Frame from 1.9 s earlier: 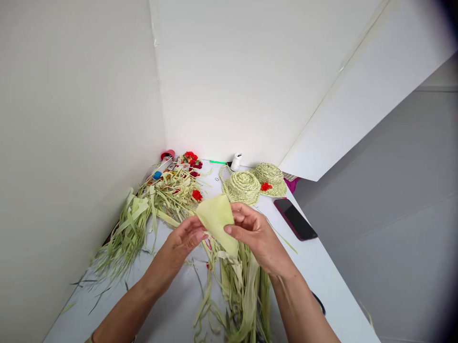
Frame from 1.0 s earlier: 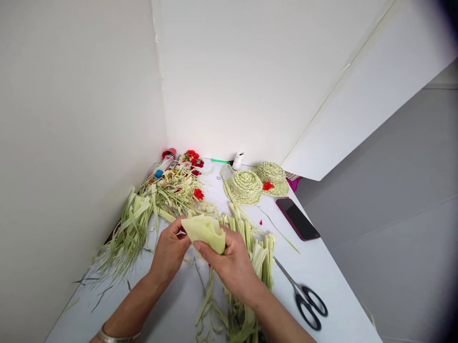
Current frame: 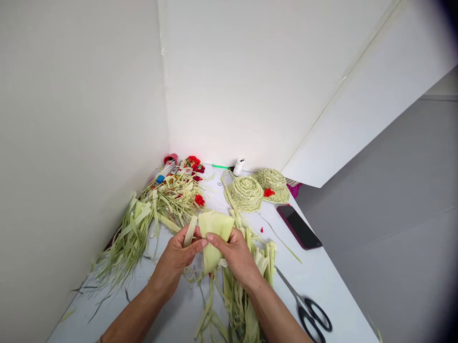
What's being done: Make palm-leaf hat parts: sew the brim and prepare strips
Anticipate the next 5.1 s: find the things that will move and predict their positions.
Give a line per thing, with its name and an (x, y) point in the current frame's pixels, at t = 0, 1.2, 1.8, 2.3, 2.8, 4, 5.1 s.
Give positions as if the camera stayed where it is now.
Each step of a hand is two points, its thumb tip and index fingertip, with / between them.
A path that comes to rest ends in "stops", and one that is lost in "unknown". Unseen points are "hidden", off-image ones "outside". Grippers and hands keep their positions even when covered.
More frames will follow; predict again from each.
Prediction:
wide pale green leaf: (214, 234) hidden (212, 235) (213, 239) hidden (228, 237) (235, 237)
bunch of torn leaf strips: (190, 232) (180, 226) (189, 228) (190, 231) (185, 228) (188, 231) (180, 227)
left hand: (208, 237)/(202, 240) (190, 225)/(189, 229) (202, 232)/(198, 236) (203, 235)/(195, 241) (194, 227)/(193, 228) (195, 229)/(199, 230) (190, 223)/(191, 229)

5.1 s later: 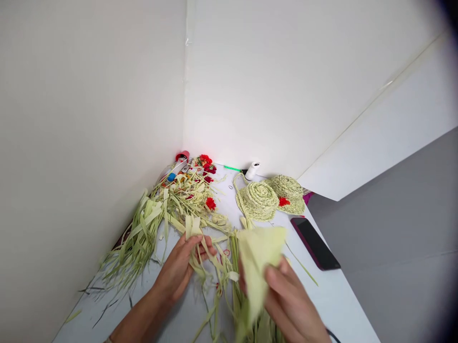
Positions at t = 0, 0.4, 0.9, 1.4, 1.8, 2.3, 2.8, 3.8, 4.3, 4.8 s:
wide pale green leaf: (258, 259) (229, 249) (229, 251) (273, 281) (228, 250) (227, 253) (237, 257) (231, 256) (228, 256) hidden
bunch of torn leaf strips: (193, 236) (203, 242) (207, 244) (197, 238) (203, 243) (204, 247) (202, 242) (204, 246) (204, 246) (189, 236)
left hand: (204, 233)/(204, 238) (221, 249)/(214, 253) (220, 252)/(217, 251) (208, 240)/(209, 239) (223, 250)/(217, 247) (221, 250)/(217, 250) (215, 243)/(208, 256) (225, 253)/(216, 256) (224, 252)/(213, 261) (202, 232)/(198, 233)
right hand: (253, 258)/(239, 251) (237, 240)/(225, 234) (225, 254)/(218, 246) (271, 287)/(254, 267) (226, 257)/(221, 246) (228, 257)/(221, 242) (233, 250)/(229, 249) (231, 251)/(224, 244) (228, 254)/(223, 246) unknown

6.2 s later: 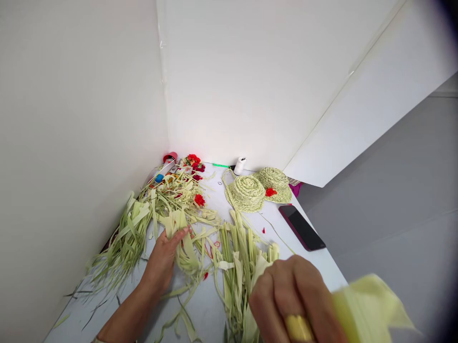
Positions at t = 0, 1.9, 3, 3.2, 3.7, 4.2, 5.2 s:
wide pale green leaf: (369, 310) (392, 318) (217, 249) (212, 242) (211, 240) (240, 229) (219, 234)
bunch of torn leaf strips: (177, 231) (177, 230) (199, 239) (194, 238) (191, 234) (182, 232) (192, 234)
left hand: (190, 229)/(188, 227) (190, 228)/(188, 228) (223, 258)/(213, 236) (214, 245)/(205, 253) (207, 237)/(198, 251) (195, 228)/(188, 241) (209, 240)/(198, 250)
right hand: (317, 335)/(294, 334) (317, 285)/(284, 312) (220, 227)/(209, 233) (208, 241)/(206, 234) (208, 241)/(213, 242) (234, 227)/(234, 223) (210, 236)/(213, 244)

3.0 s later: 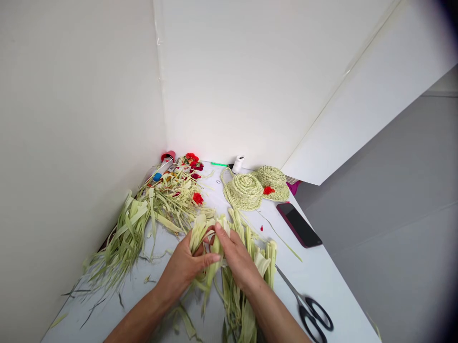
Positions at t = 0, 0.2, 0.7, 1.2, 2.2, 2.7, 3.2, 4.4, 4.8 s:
wide pale green leaf: (215, 246) (211, 239) (210, 237) (238, 226) (217, 232) (216, 232) (217, 233) (243, 243) (216, 230)
bunch of torn leaf strips: (198, 236) (193, 235) (190, 231) (180, 230) (191, 231) (191, 234) (192, 234) (190, 233) (195, 238)
left hand: (221, 255)/(211, 234) (213, 242)/(204, 250) (206, 234)/(196, 248) (193, 226)/(187, 239) (207, 238)/(197, 248) (207, 238)/(193, 258) (208, 239)/(201, 244) (200, 233)/(202, 232) (209, 239)/(209, 247)
right hand: (218, 224)/(208, 231) (207, 238)/(204, 231) (206, 238)/(212, 239) (233, 224)/(233, 220) (208, 233)/(212, 241) (209, 236)/(213, 240) (211, 238)/(215, 244) (219, 261)/(223, 260) (213, 236)/(211, 234)

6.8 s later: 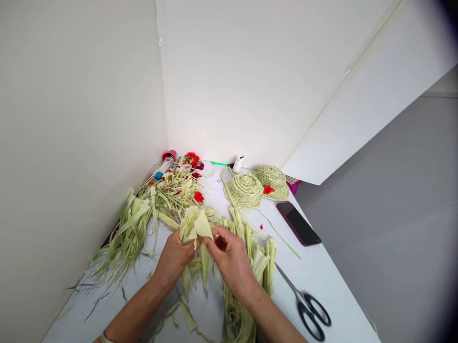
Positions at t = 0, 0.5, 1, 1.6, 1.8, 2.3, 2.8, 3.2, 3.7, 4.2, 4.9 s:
wide pale green leaf: (203, 229) (208, 234) (205, 248) (210, 246) (210, 246) (207, 243) (210, 245) (212, 246) (206, 239) outside (205, 243)
left hand: (208, 240)/(194, 244) (207, 240)/(196, 247) (200, 239)/(195, 241) (205, 234)/(199, 243) (208, 240)/(198, 252) (210, 245)/(200, 249) (193, 224)/(192, 225) (211, 239)/(200, 250) (210, 242)/(202, 255) (197, 229)/(195, 226) (211, 240)/(204, 228)
right hand: (207, 237)/(210, 247) (209, 240)/(217, 249) (206, 269)/(209, 271) (206, 239)/(208, 243) (210, 239)/(216, 246) (212, 245)/(215, 250) outside/(263, 321) (212, 231)/(211, 238) (209, 241)/(210, 229) outside/(273, 340) (204, 243)/(213, 233)

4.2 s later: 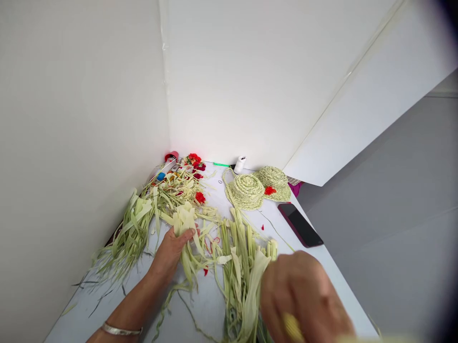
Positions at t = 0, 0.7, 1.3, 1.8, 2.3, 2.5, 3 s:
wide pale green leaf: (372, 339) (206, 243) (207, 243) (271, 301) (221, 265) (208, 256) hidden
bunch of torn leaf strips: (185, 227) (191, 230) (193, 232) (190, 231) (189, 230) (199, 231) (178, 223)
left hand: (198, 229)/(196, 226) (211, 239)/(205, 227) (208, 236)/(207, 232) (206, 235)/(201, 236) (205, 231)/(203, 231) (210, 237)/(215, 240) (190, 224)/(192, 221)
right hand: (309, 337)/(271, 336) (205, 242)/(213, 232) (211, 236)/(218, 243) (269, 327)/(257, 328) unknown

